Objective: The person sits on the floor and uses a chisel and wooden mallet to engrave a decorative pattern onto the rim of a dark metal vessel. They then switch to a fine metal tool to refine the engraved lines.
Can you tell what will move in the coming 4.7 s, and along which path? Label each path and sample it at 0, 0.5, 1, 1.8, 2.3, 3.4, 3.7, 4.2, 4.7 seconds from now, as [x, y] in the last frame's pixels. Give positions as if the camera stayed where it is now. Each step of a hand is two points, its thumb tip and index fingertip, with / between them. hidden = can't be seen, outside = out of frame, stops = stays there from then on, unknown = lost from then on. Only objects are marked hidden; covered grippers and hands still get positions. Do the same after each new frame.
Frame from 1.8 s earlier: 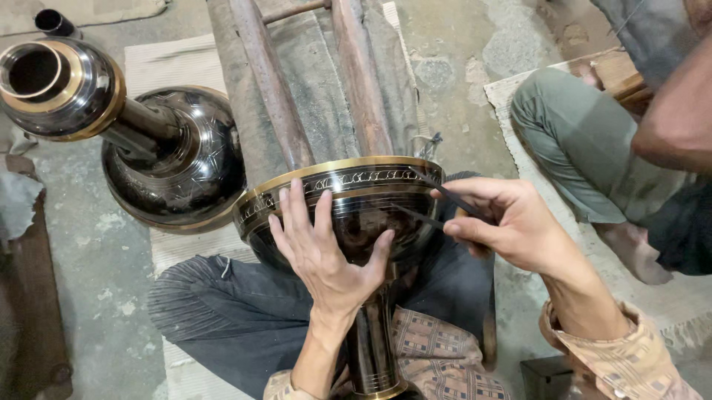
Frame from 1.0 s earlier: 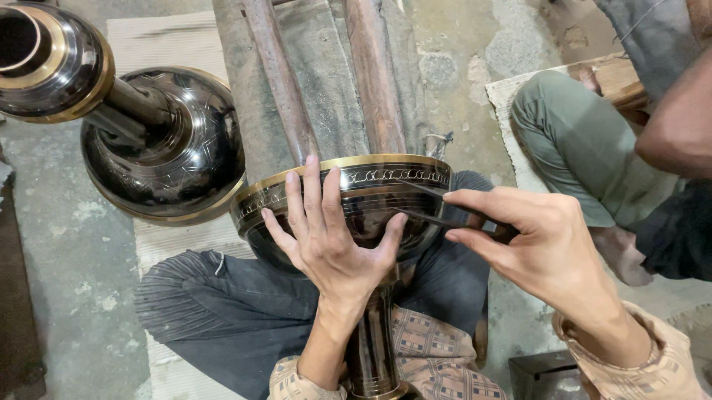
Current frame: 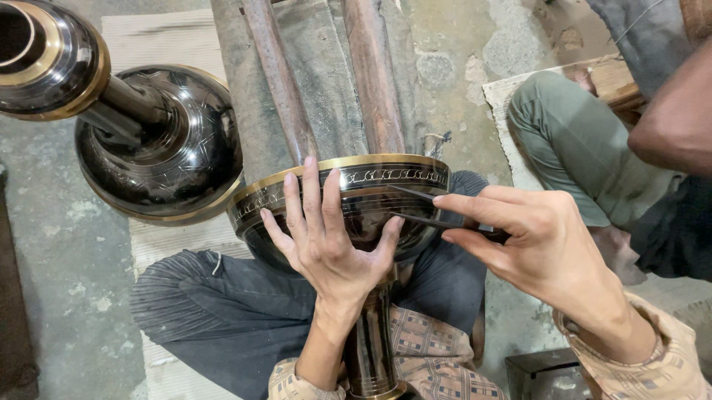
black and brass vessel with engraved rim: [355, 229] [354, 230] [353, 228] [337, 232] [343, 228] [355, 219] [359, 215] [364, 212] [367, 216]
dark metal two-pronged divider: [447, 214] [440, 212] [433, 207] [386, 224] [399, 233] [404, 229] hidden hidden hidden
left hand: [397, 215]/[335, 168] [395, 218]/[333, 168] [368, 232]/[327, 168] [318, 206]/[313, 165] [316, 206]/[315, 166] [320, 204]/[319, 167] [323, 202]/[325, 168] [323, 199]/[322, 184] [323, 207]/[312, 178]
right hand: [448, 241]/[437, 194] [447, 236]/[433, 196] [442, 229]/[420, 183] [403, 261]/[378, 214] [427, 266]/[389, 227] [451, 257]/[415, 205] [456, 228]/[420, 193] [439, 201]/[433, 190] [445, 208]/[431, 184]

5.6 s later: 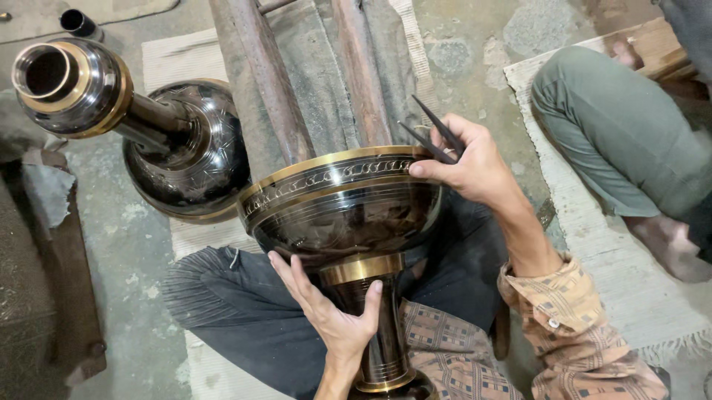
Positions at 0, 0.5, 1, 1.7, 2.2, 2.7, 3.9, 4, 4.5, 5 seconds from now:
black and brass vessel with engraved rim: [350, 222] [358, 225] [359, 220] [357, 221] [355, 221] [351, 222] [335, 224] [337, 223] [343, 220] [348, 216]
dark metal two-pronged divider: [435, 133] [452, 202] [446, 208] [442, 205] [440, 206] [424, 207] [389, 222] [395, 224] [395, 227] [400, 224]
left hand: [380, 281]/[291, 255] [399, 222]/[328, 173] [401, 209]/[326, 160] unknown
right hand: [413, 170]/[438, 151] [451, 223]/[449, 185] [447, 236]/[439, 185] [446, 229]/[434, 187] [444, 229]/[431, 186] [436, 230]/[416, 183] [417, 262]/[385, 218] [427, 260]/[406, 226] [434, 272]/[392, 227] [438, 250]/[412, 199]

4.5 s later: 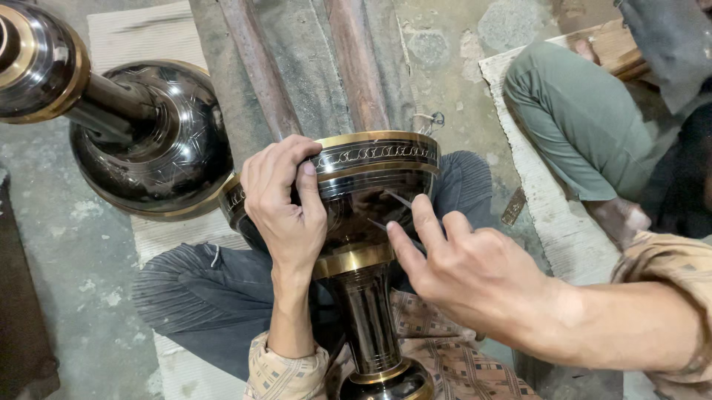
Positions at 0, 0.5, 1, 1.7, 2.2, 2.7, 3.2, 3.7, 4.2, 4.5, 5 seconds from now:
black and brass vessel with engraved rim: [344, 211] [349, 207] [357, 202] [357, 199] [356, 201] [346, 215] [352, 213] stops
dark metal two-pronged divider: [397, 217] [402, 214] hidden hidden hidden [454, 150] [411, 122] [463, 191] [457, 191] stops
left hand: [308, 161]/[312, 150] [308, 162]/[311, 149] [310, 159]/[313, 148] [309, 157]/[311, 145] [308, 163]/[305, 148] [355, 278]/[282, 254] [369, 272]/[294, 250] [408, 204]/[334, 134] [403, 199]/[326, 135] [403, 200]/[327, 137] [403, 200]/[329, 140]
right hand: [439, 260]/[394, 217] [441, 238]/[413, 188] [448, 201]/[410, 172] [439, 184]/[412, 166] [435, 184]/[420, 171] [435, 169]/[440, 154] [398, 156]/[418, 122] [461, 218]/[463, 157] [454, 216]/[449, 167] stops

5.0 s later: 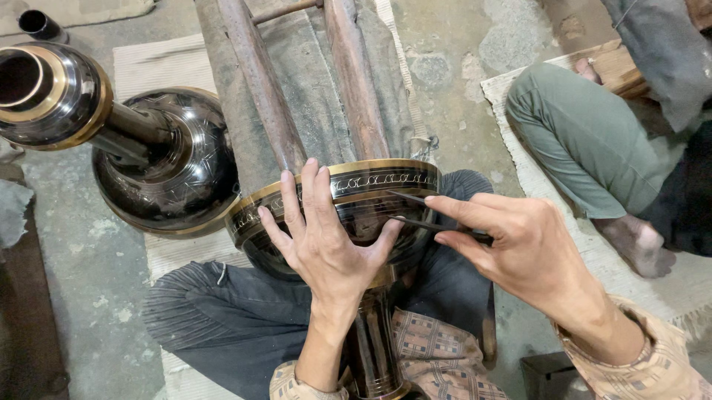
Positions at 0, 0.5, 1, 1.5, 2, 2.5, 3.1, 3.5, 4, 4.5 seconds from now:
black and brass vessel with engraved rim: [349, 234] [349, 234] [349, 235] [349, 234] [349, 233] [351, 233] [352, 232] [351, 232] [343, 238] [330, 243]
dark metal two-pronged divider: [439, 217] [439, 218] [438, 218] [438, 219] [437, 220] [437, 221] [437, 220] [436, 220] [390, 220] [384, 239]
right hand: [440, 240]/[429, 195] [438, 241]/[428, 196] [438, 242]/[425, 197] [439, 241]/[426, 198] [439, 242]/[427, 199] [440, 242]/[427, 201] [441, 241]/[428, 202] [440, 241]/[425, 200] [444, 249]/[398, 211] [404, 279]/[371, 226]

